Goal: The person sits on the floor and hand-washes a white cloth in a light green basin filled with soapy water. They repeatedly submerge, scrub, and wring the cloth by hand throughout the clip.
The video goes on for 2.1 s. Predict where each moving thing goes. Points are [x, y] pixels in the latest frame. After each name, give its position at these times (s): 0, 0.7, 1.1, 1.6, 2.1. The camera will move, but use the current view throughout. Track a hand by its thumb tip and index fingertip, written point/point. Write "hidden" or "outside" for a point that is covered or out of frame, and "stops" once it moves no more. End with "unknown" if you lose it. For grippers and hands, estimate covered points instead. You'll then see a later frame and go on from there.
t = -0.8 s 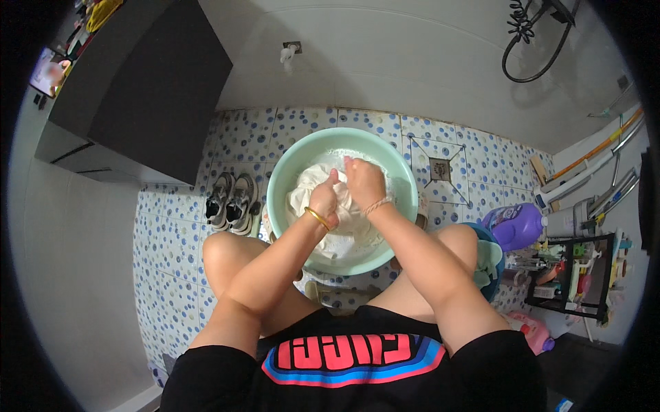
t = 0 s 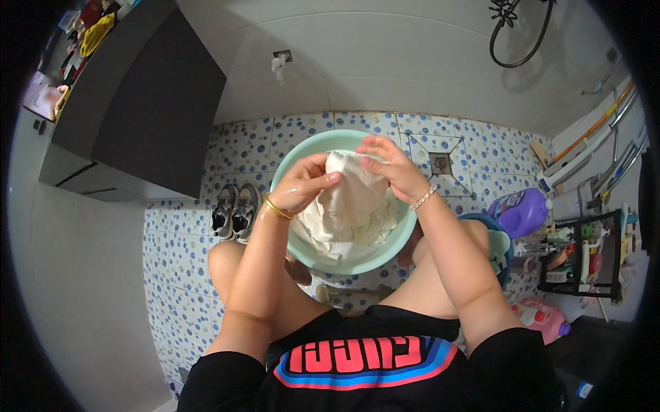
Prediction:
pale soap bar: hidden hidden hidden [459, 257] [472, 263]
left hand: [342, 176]/[348, 170] [359, 175]/[356, 151] [370, 194]/[366, 178] [368, 201]/[368, 181] [362, 194]/[360, 174]
right hand: [364, 157]/[363, 152] [358, 140]/[355, 134] [494, 119]/[489, 105] [455, 258]/[461, 263] [472, 258]/[466, 263]

